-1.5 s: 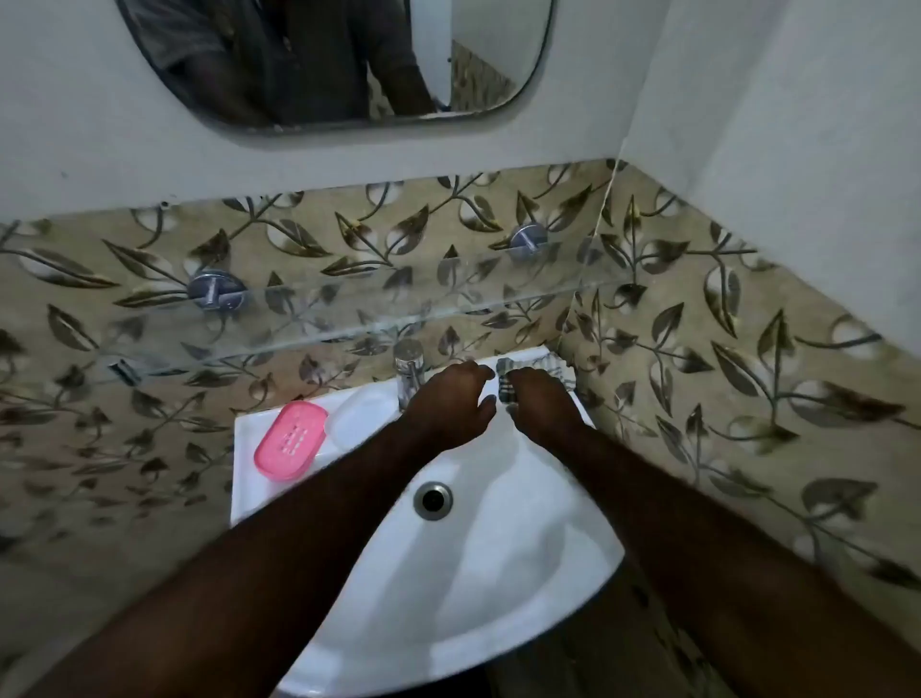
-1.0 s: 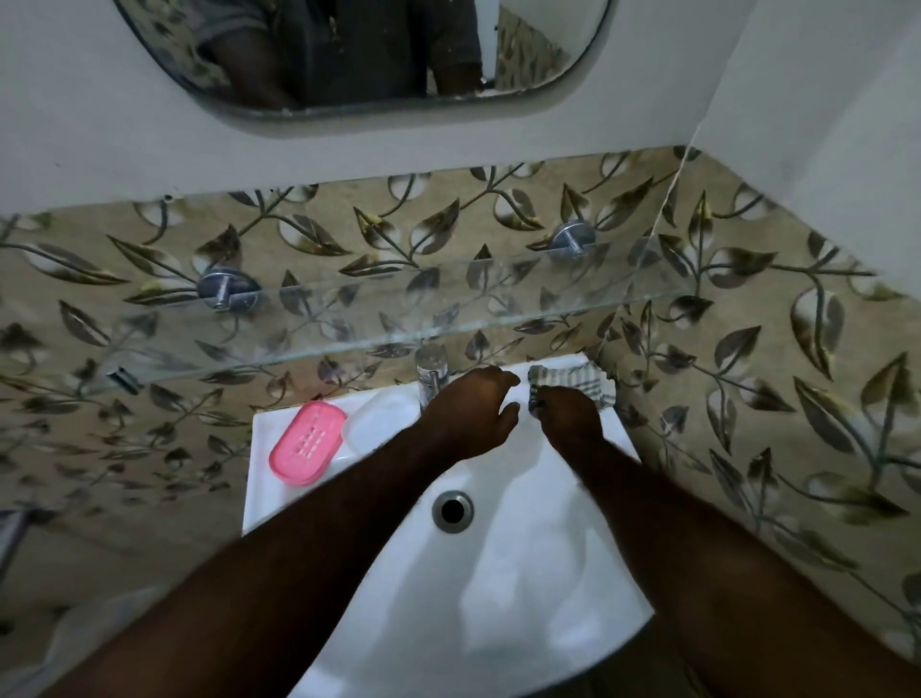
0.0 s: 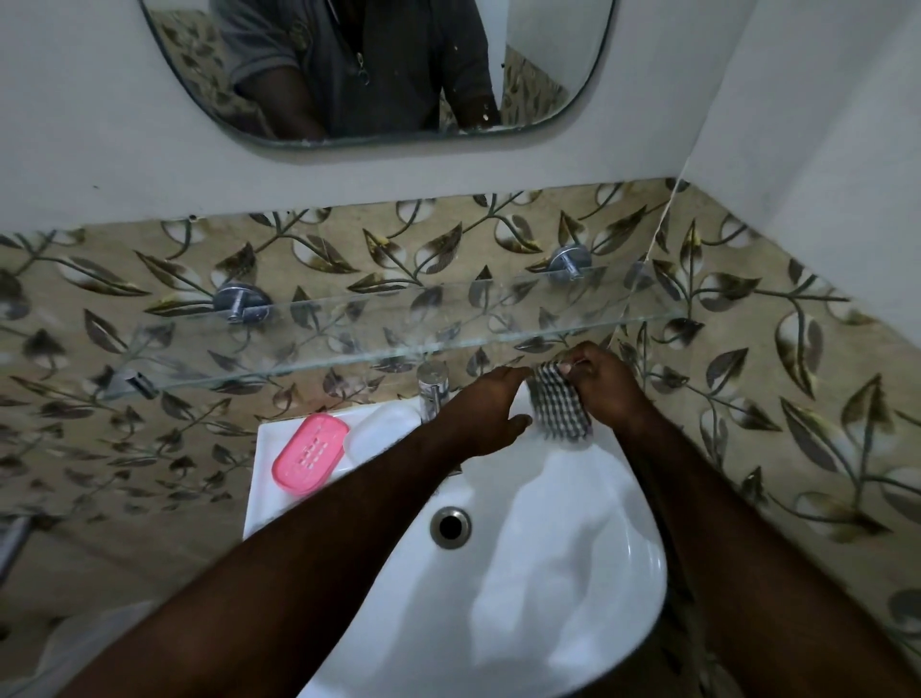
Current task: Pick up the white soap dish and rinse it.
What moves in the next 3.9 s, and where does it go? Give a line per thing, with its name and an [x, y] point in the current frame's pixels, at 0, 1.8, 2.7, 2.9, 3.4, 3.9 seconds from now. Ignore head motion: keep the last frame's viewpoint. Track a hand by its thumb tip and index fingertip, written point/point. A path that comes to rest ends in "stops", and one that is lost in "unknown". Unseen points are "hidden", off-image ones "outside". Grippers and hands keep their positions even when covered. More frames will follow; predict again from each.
white soap dish: [381, 433] [352, 444] [364, 492] [367, 499] [377, 481] [395, 447]
left hand: [528, 412]/[527, 361] [333, 482]/[330, 473] [340, 477]/[318, 479] [346, 488]/[314, 462] [363, 505]/[317, 440] [406, 479]/[352, 417]
right hand: [563, 368]/[565, 371] [376, 424]/[374, 399] [410, 524]/[392, 501] [408, 523]/[403, 491] [420, 471]/[422, 452] [434, 445]/[442, 424]

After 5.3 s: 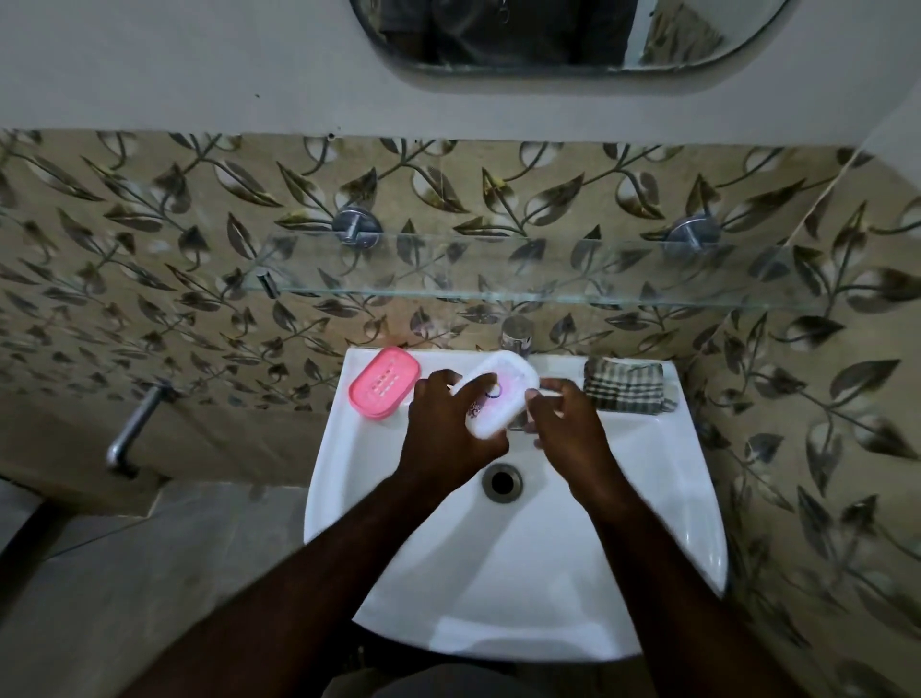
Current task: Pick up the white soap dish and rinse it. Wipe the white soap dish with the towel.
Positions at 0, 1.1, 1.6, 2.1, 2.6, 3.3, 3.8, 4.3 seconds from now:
white soap dish: [497, 393] [504, 366] [499, 387] [501, 370] [496, 405] [388, 396] [377, 423] [415, 395]
checkered towel: [626, 386] [626, 386] [626, 386] [625, 378] [549, 453] [449, 423] [373, 432] [401, 405]
left hand: [508, 436]/[494, 382] [478, 372]/[501, 366] [493, 347]/[525, 368] [496, 336]/[524, 347] [495, 368]/[529, 384] [368, 355]/[423, 369] [367, 367]/[417, 391] [398, 338]/[453, 362]
right hand: [532, 387]/[531, 385] [547, 374]/[551, 349] [569, 378]/[560, 383] [606, 393]/[603, 393] [586, 391]/[574, 400] [457, 394]/[446, 387] [385, 397]/[382, 394] [405, 359]/[390, 362]

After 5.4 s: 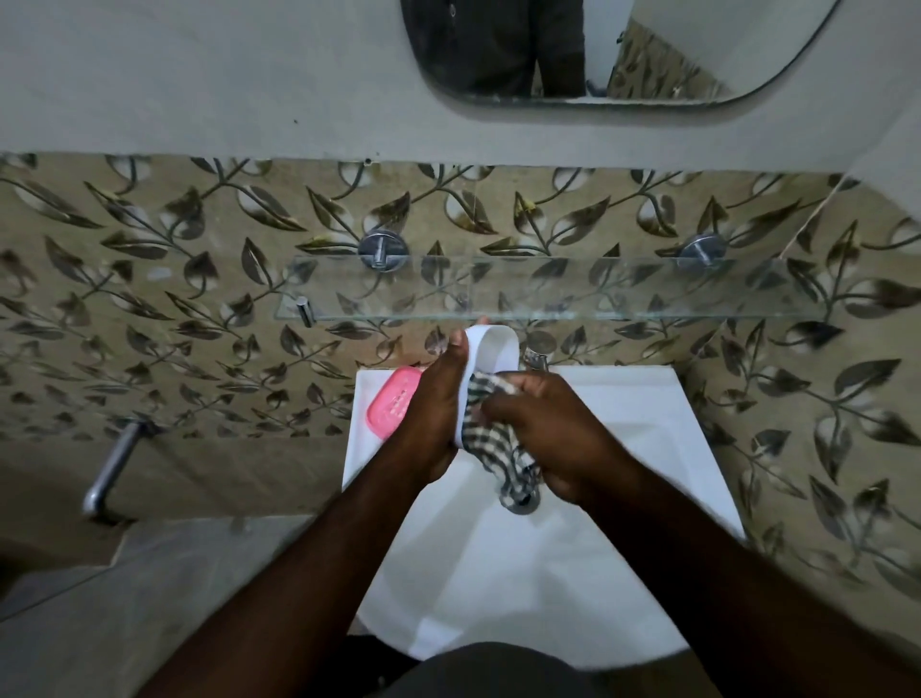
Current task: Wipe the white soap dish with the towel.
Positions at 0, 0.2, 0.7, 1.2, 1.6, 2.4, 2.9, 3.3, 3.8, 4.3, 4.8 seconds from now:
white soap dish: [485, 377] [488, 372] [474, 371] [475, 380] [472, 382] [469, 388] [469, 387] [466, 397] [460, 407] [458, 402] [456, 395]
checkered towel: [498, 442] [490, 417] [479, 450] [491, 449] [481, 451] [475, 453] [476, 444] [473, 453] [467, 475] [459, 463] [451, 452]
left hand: [462, 330]/[493, 329] [470, 331]/[515, 332] [454, 325]/[493, 340] [453, 338]/[493, 348] [452, 338]/[487, 345] [452, 334]/[471, 343] [449, 332]/[470, 342] [444, 346]/[467, 357] [446, 359]/[464, 371] [440, 354]/[461, 366] [445, 383]/[486, 419]
right hand: [482, 410]/[469, 408] [483, 386]/[466, 375] [462, 436]/[454, 427] [468, 415]/[455, 416] [463, 416]/[451, 419] [477, 468]/[458, 451] [487, 448]/[456, 441] [470, 450]/[452, 455] [469, 481]/[444, 467] [465, 473]/[456, 471] [436, 429]/[444, 446]

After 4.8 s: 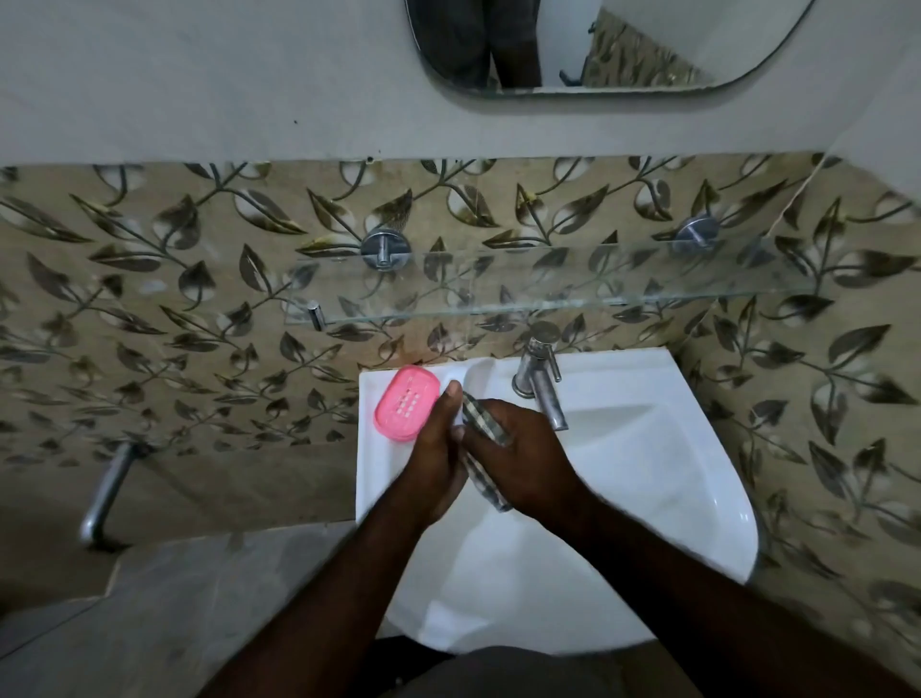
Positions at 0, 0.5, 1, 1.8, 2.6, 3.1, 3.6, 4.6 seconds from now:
white soap dish: [476, 389] [460, 408] [438, 401] [440, 410] [464, 391] [455, 390] [469, 394] [504, 418]
checkered towel: [482, 445] [459, 450] [430, 449] [424, 462] [463, 447] [484, 465] [487, 489] [506, 464]
left hand: [464, 378]/[507, 410] [456, 387]/[484, 390] [421, 377]/[467, 389] [416, 387]/[459, 412] [447, 367]/[490, 387] [452, 375]/[482, 384] [453, 360]/[485, 382] [494, 372]/[517, 387]
right hand: [460, 424]/[470, 440] [454, 444]/[444, 465] [422, 449]/[404, 455] [414, 468]/[405, 469] [447, 451]/[432, 427] [461, 431]/[464, 452] [470, 453]/[469, 463] [527, 481]/[491, 465]

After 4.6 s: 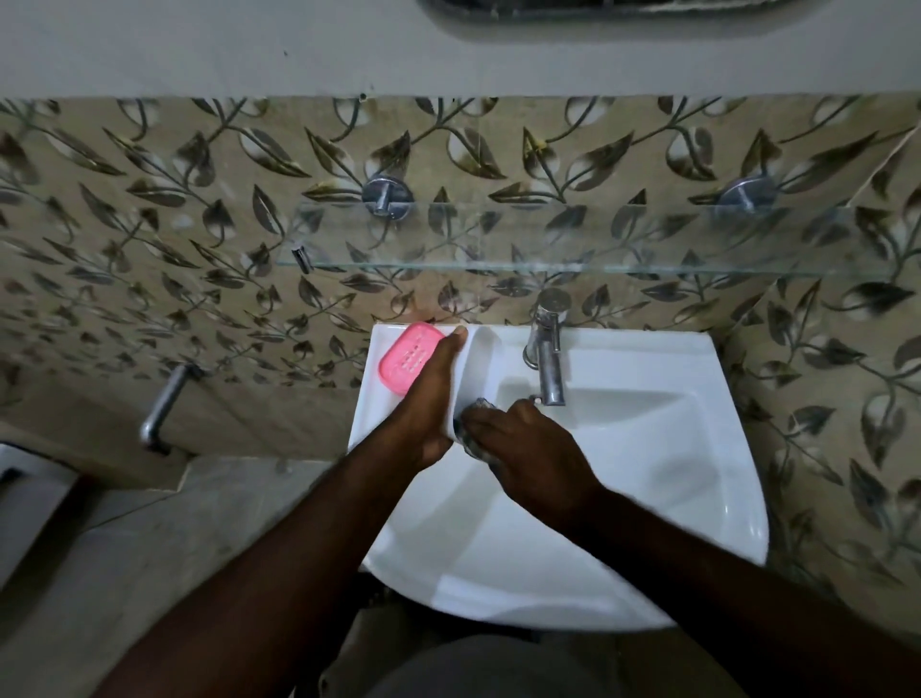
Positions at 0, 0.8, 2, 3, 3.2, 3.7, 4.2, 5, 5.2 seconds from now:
white soap dish: [473, 381] [459, 379] [455, 376] [471, 381] [476, 387] [480, 387] [478, 389] [490, 369] [490, 380]
checkered towel: [475, 429] [485, 413] [458, 397] [480, 428] [480, 396] [498, 446] [479, 405] [493, 416] [499, 382]
left hand: [470, 332]/[490, 351] [445, 335]/[475, 344] [459, 340]/[494, 326] [479, 356]/[507, 338] [467, 349]/[504, 337] [490, 361]/[506, 338] [471, 351]/[502, 344] [475, 333]/[517, 329] [485, 338]/[525, 334]
right hand: [493, 449]/[460, 427] [503, 420]/[476, 405] [466, 399]/[434, 383] [469, 408]/[451, 395] [504, 388]/[479, 378] [476, 391]/[475, 394] [506, 404]/[472, 395] [481, 384]/[467, 371] [517, 379]/[494, 361]

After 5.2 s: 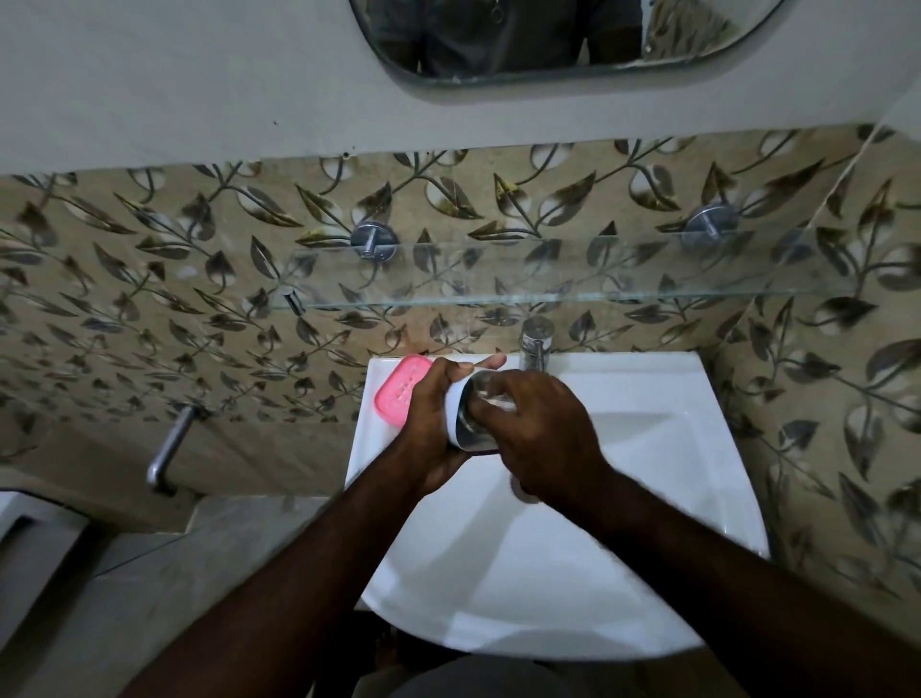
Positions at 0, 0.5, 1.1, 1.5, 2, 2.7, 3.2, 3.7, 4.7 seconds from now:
white soap dish: [473, 409] [488, 419] [474, 399] [450, 402] [451, 426] [422, 388] [420, 392] [428, 381] [427, 388]
checkered towel: [481, 410] [513, 479] [510, 483] [498, 497] [481, 392] [408, 421] [435, 420] [433, 422] [447, 371]
left hand: [465, 368]/[505, 362] [489, 402]/[502, 369] [443, 365]/[438, 332] [408, 350]/[475, 358] [425, 362]/[481, 366] [392, 335]/[453, 362] [396, 340]/[438, 351] [398, 323]/[464, 337] [448, 401]/[444, 385]
right hand: [498, 406]/[474, 390] [480, 432]/[492, 449] [490, 395]/[468, 400] [474, 416]/[460, 427] [480, 389]/[465, 356] [448, 453]/[406, 407] [455, 439]/[430, 391] [452, 442]/[427, 392] [465, 378]/[431, 329]

